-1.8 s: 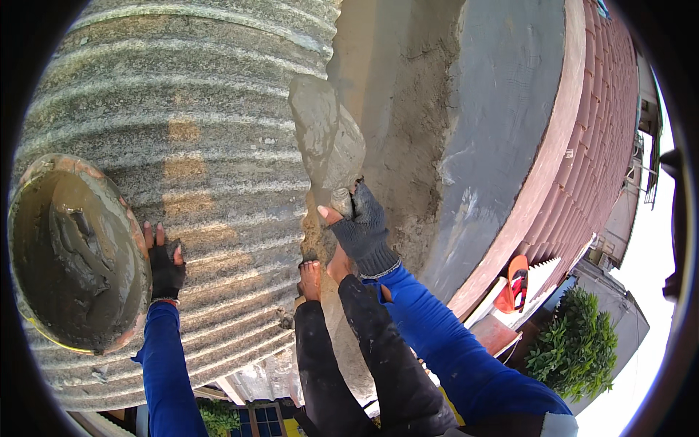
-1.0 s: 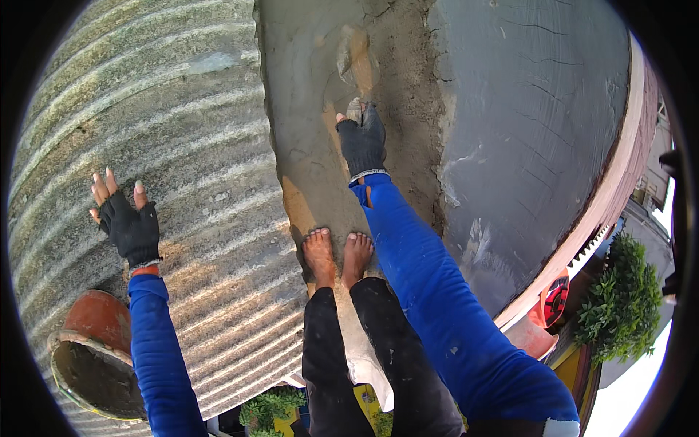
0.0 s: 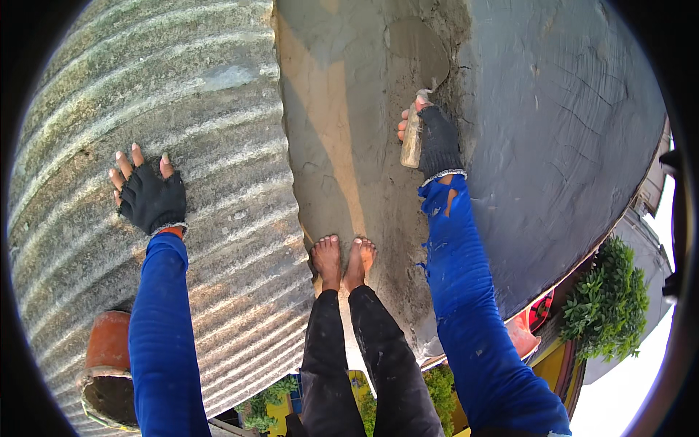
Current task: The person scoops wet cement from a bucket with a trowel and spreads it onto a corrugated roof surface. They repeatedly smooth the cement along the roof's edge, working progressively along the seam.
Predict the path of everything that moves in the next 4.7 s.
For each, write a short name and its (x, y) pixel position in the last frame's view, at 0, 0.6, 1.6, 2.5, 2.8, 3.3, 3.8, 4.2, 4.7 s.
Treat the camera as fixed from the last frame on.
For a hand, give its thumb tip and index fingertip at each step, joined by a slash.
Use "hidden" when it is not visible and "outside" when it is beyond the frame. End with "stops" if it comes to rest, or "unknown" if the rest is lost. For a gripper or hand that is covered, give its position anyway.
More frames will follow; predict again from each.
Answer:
cement trowel with wooden handle: (423, 68) (387, 59) (395, 51) (415, 58) (385, 41) (422, 33) (399, 65) (396, 47) (388, 51)
right hand: (417, 100)/(412, 106) (366, 77)/(369, 81) (387, 69)/(383, 76) (395, 92)/(403, 94) (371, 60)/(375, 62) (404, 59)/(405, 66) (384, 95)/(391, 95) (383, 65)/(386, 67) (370, 77)/(382, 74)

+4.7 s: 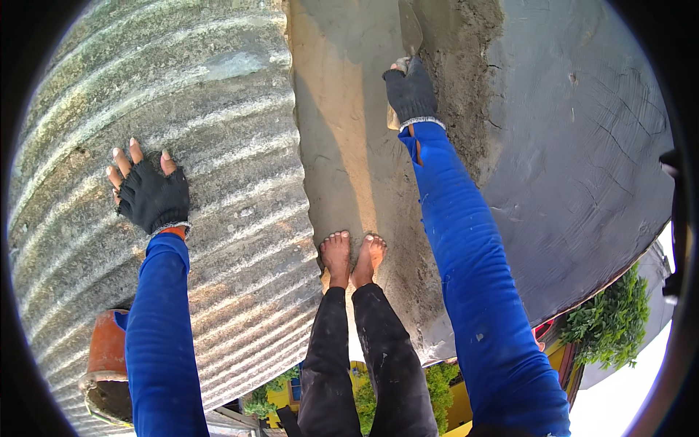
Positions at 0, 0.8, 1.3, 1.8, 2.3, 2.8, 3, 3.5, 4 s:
cement trowel with wooden handle: (410, 42) (472, 88) (421, 78) (437, 174) (235, 307) (120, 401) (104, 372) (221, 356) (193, 300)
left hand: (161, 154)/(132, 138) (161, 154)/(133, 138) (159, 152)/(130, 135) (164, 147)/(134, 132) (225, 355)/(207, 354) unknown
right hand: (389, 68)/(402, 65) (433, 125)/(454, 124) (402, 102)/(405, 105) (418, 213)/(423, 205) (336, 367)/(303, 332) (98, 424)/(92, 418) (89, 415)/(74, 397) (269, 383)/(234, 364) (251, 326)/(206, 307)

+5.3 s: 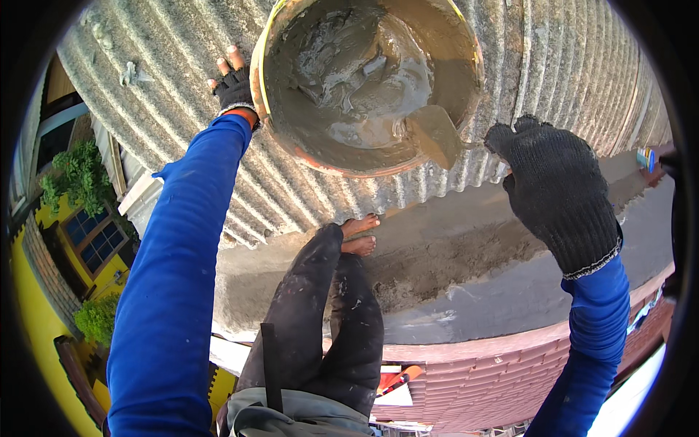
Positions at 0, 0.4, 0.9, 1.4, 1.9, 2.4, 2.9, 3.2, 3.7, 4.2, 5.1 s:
cement trowel with wooden handle: (441, 140) (409, 176) (378, 215) (356, 219) (323, 193) (315, 171) (342, 201) (401, 242) (492, 245) (514, 250) (513, 257)
orange bucket of wet cement: (367, 79) (367, 79) (415, 196) (417, 197) (399, 180) (400, 182) (384, 170) (369, 162) (346, 149) (317, 135) (337, 150)
left hand: (266, 85)/(253, 54) (277, 82)/(256, 48) (386, 150)/(379, 105) (382, 142)/(368, 128) (367, 98)/(359, 87) (367, 84)/(361, 91) (342, 73)/(341, 73) (335, 65)/(335, 71) (313, 54)/(312, 59) (286, 42)/(279, 43) (301, 54)/(298, 62)
right hand: (519, 169)/(493, 128) (463, 212)/(458, 182) (404, 250)/(409, 230) (370, 269)/(381, 247) (313, 254)/(333, 230) (286, 240)/(309, 216) (337, 252)/(360, 233) (386, 266)/(403, 259) (469, 244)/(472, 248) (502, 243)/(499, 241) (497, 250)/(493, 251)

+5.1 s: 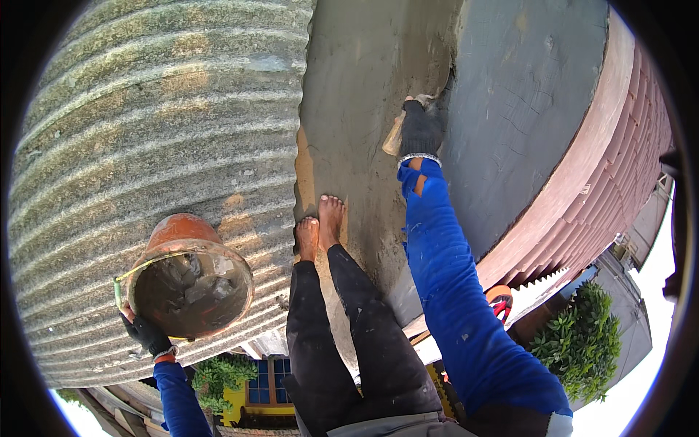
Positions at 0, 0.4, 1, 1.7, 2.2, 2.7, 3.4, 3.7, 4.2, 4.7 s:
cement trowel with wooden handle: (437, 76) (411, 56) (434, 71) (429, 72) (405, 62) (430, 71) (440, 42) (440, 80) (248, 290) (197, 310)
left hand: (122, 311)/(130, 298) (121, 311)/(131, 298) (123, 311)/(133, 298) (123, 310)/(133, 298) (122, 310)/(132, 297) (122, 309)/(132, 297) (123, 308)/(133, 297) (124, 306)/(134, 294) (128, 292)/(137, 280) (127, 291)/(138, 277)
right hand: (406, 101)/(408, 107) (389, 76)/(399, 77) (407, 97)/(406, 105) (403, 95)/(406, 102) (389, 86)/(390, 90) (414, 93)/(410, 99) (419, 62)/(426, 63) (411, 101)/(421, 102) (311, 324)/(293, 298) (230, 315)/(223, 305)

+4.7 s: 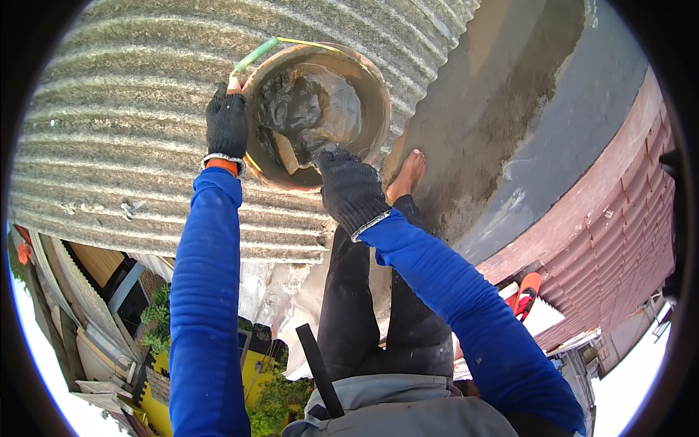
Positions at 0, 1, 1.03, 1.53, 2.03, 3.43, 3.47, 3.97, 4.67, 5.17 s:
cement trowel with wooden handle: (288, 155) (398, 130) (412, 122) (512, 99) (530, 113) (539, 119) (539, 117) (539, 103) (520, 103) (522, 134)
orange bucket of wet cement: (315, 116) (295, 124) (294, 124) (259, 144) (262, 144) (267, 145) (267, 146) (266, 144) (264, 143) (284, 135)
left hand: (235, 81)/(248, 86) (212, 92)/(227, 95) (210, 93)/(226, 96) (180, 120)/(185, 118) (180, 116)/(192, 120) (182, 119)/(193, 122) (182, 119)/(192, 122) (183, 117)/(195, 122) (181, 117)/(192, 120) (200, 106)/(211, 110)
right hand: (325, 178)/(325, 163) (399, 167)/(415, 150) (408, 159)/(424, 145) (489, 104)/(489, 107) (515, 119)/(506, 123) (514, 119)/(510, 125) (514, 118)/(510, 123) (518, 108)/(512, 114) (505, 109)/(499, 112) (502, 142)/(496, 148)

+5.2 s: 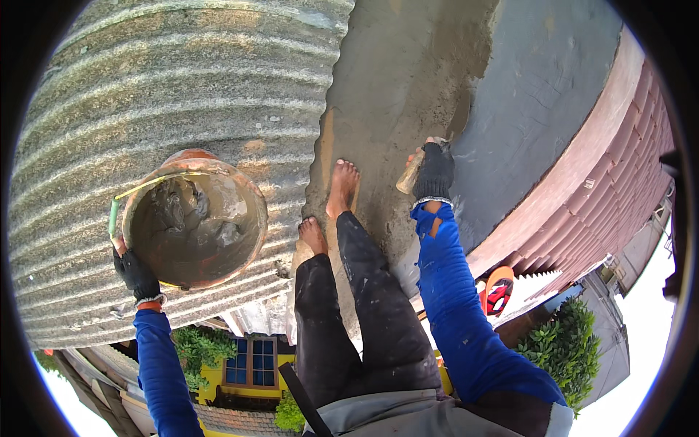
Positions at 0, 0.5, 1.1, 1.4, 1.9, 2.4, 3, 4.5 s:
cement trowel with wooden handle: (454, 118) (248, 244) (229, 250) (234, 240) (239, 258) (329, 144) (400, 82) (421, 82)
orange bucket of wet cement: (194, 221) (198, 215) (193, 225) (193, 225) (201, 213) (195, 210) (171, 238) (172, 241)
left hand: (116, 243)/(129, 231) (121, 222)/(135, 213) (122, 219)/(135, 208) (122, 219)/(135, 210) (120, 217)/(136, 209) (116, 229)/(129, 216) (106, 267)/(97, 255) (110, 274)/(98, 263)
right hand: (429, 138)/(425, 144) (315, 253)/(298, 226) (265, 241)/(249, 230) (287, 257)/(273, 230) (281, 272)/(270, 245) (321, 194)/(334, 167) (375, 103)/(380, 108) (401, 95)/(399, 101)

